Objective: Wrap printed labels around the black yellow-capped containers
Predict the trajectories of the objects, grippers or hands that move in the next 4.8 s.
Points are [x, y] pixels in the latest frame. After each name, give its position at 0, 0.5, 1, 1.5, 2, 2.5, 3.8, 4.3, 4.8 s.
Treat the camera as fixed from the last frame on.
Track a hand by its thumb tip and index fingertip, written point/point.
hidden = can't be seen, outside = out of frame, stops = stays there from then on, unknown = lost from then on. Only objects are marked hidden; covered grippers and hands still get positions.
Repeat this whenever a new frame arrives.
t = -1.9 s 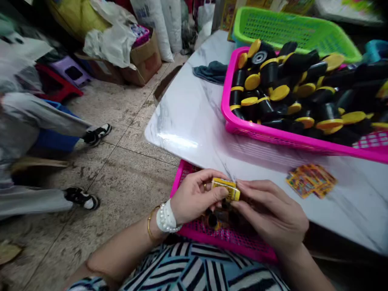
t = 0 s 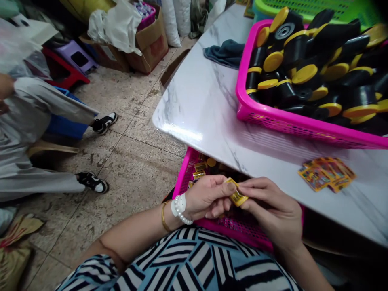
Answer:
black yellow-capped container: hidden hidden hidden [377, 103] [266, 144] [273, 149] stops
yellow printed label sleeve: hidden hidden hidden hidden hidden [295, 180] [238, 186] [230, 182] [230, 182]
left hand: [239, 184]/[230, 193] [236, 188]/[235, 188] [232, 198]/[229, 192] [261, 181]/[257, 175] [278, 155]/[278, 138] [266, 185]/[265, 180] [229, 189]/[229, 195] [222, 180]/[219, 184] [224, 183]/[219, 183]
right hand: [238, 199]/[240, 189] [245, 205]/[234, 195] [302, 111]/[316, 105] [361, 111]/[378, 100] [299, 180]/[312, 166] [295, 187]/[293, 186] [242, 184]/[240, 200] [233, 186]/[231, 192] [230, 187]/[226, 189]

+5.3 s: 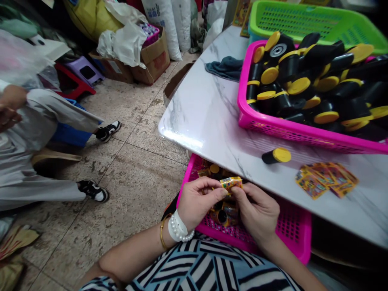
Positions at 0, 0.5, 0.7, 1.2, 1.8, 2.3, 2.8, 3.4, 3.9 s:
black yellow-capped container: [276, 156] [276, 156] [276, 156] [297, 179] [262, 192] [247, 192] [236, 199] [238, 200] [239, 196]
yellow printed label sleeve: [231, 184] [227, 181] [226, 188] [238, 185] [243, 184] [232, 188] [231, 196] [236, 199] [237, 195]
left hand: [229, 190]/[224, 189] [225, 186]/[223, 184] [226, 187]/[220, 191] [234, 181]/[234, 187] [242, 180]/[239, 182] [241, 190]/[235, 177] [245, 205]/[237, 193] [249, 205]/[248, 196] [248, 202]/[240, 194]
right hand: [232, 190]/[229, 193] [228, 188]/[227, 200] [257, 185]/[252, 175] [291, 180]/[288, 166] [255, 196]/[265, 184] [245, 202]/[252, 187] [242, 212]/[244, 199] [242, 210]/[244, 198] [243, 208]/[246, 198]

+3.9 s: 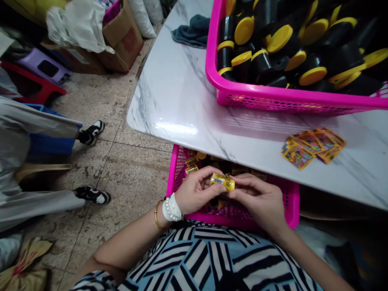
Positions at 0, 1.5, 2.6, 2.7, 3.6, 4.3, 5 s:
yellow printed label sleeve: hidden [295, 157] [258, 165] [252, 164] [238, 152] [228, 160] [234, 149]
left hand: [230, 187]/[224, 180] [226, 175]/[216, 163] [242, 171]/[242, 174] [242, 170]/[239, 169] [224, 155]/[218, 153] [229, 149]/[223, 155] [236, 143]/[225, 148]
right hand: [227, 193]/[230, 182] [276, 173]/[293, 159] [257, 169]/[255, 176] [253, 168]/[251, 176] [245, 158]/[241, 171] [323, 71]/[363, 45] [265, 162]/[268, 148]

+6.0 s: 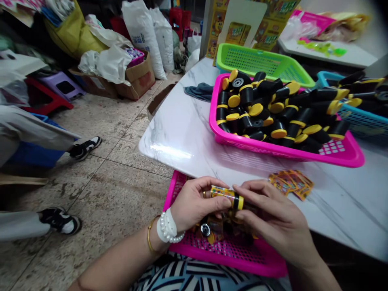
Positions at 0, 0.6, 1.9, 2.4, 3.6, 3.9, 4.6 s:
yellow printed label sleeve: [222, 196] [227, 202] [220, 212] [222, 219] hidden hidden hidden
black yellow-capped container: [229, 199] [230, 204] [222, 213] [225, 220] hidden hidden hidden
yellow printed label sleeve: hidden hidden hidden hidden [274, 185] [247, 186] [249, 192]
left hand: [235, 203]/[229, 189] [234, 208]/[231, 197] [227, 218]/[226, 207] [227, 214]/[227, 214] [234, 212]/[233, 211] [253, 189]/[250, 188] [238, 194]/[244, 192]
right hand: [237, 210]/[234, 185] [239, 215]/[238, 201] [229, 221]/[229, 208] [230, 226]/[226, 214] [278, 193]/[278, 192] [256, 201]/[256, 192] [250, 189]/[245, 201]

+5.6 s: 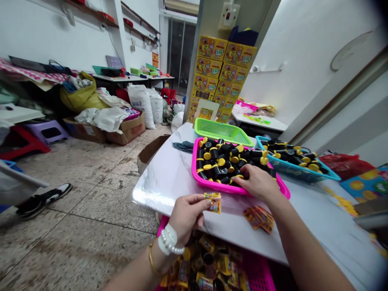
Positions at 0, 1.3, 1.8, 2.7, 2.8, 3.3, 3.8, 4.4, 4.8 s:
yellow printed label sleeve: [212, 202] [219, 208] [213, 211] [209, 231] [211, 230] [210, 234] [217, 240] [214, 239] hidden
black yellow-capped container: [238, 178] [233, 209] [227, 214] [213, 233] [215, 232] [212, 234] [218, 241] [216, 242] hidden
left hand: [215, 198]/[213, 202] [219, 203]/[212, 207] [212, 204]/[207, 212] [225, 239]/[221, 228] [226, 237]/[223, 227] [218, 240]/[218, 228] [214, 232]/[216, 237] [217, 231]/[218, 245] [195, 205]/[188, 196]
right hand: [235, 178]/[242, 174] [239, 213]/[237, 202] [233, 221]/[229, 207] [224, 243]/[219, 224] [225, 241]/[220, 221] [218, 242]/[218, 232] [226, 243]/[226, 242] [221, 245]/[217, 237] [268, 208]/[264, 203]

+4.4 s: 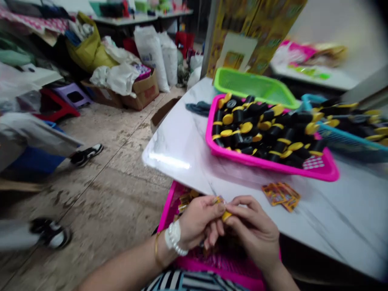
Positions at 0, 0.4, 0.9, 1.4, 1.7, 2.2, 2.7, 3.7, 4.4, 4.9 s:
heap of black yellow-capped containers: [264, 131] [264, 131] [256, 135] [257, 137] [265, 135] [258, 141] [269, 140] [267, 136] stops
left hand: [227, 204]/[226, 214] [204, 174]/[197, 164] [249, 67]/[238, 89] [266, 97]/[253, 108] [271, 116]/[266, 118] [276, 87]/[265, 101] [275, 125]/[278, 120] [227, 210]/[238, 209] [222, 222]/[228, 228] [224, 221]/[230, 232]
right hand: [229, 215]/[225, 209] [299, 188]/[295, 182] [343, 88]/[301, 104] [291, 112]/[280, 113] [285, 125]/[280, 111] [295, 99]/[273, 102] [276, 125]/[263, 113] [309, 166]/[307, 156] [276, 170]/[274, 147] [270, 192]/[268, 192]

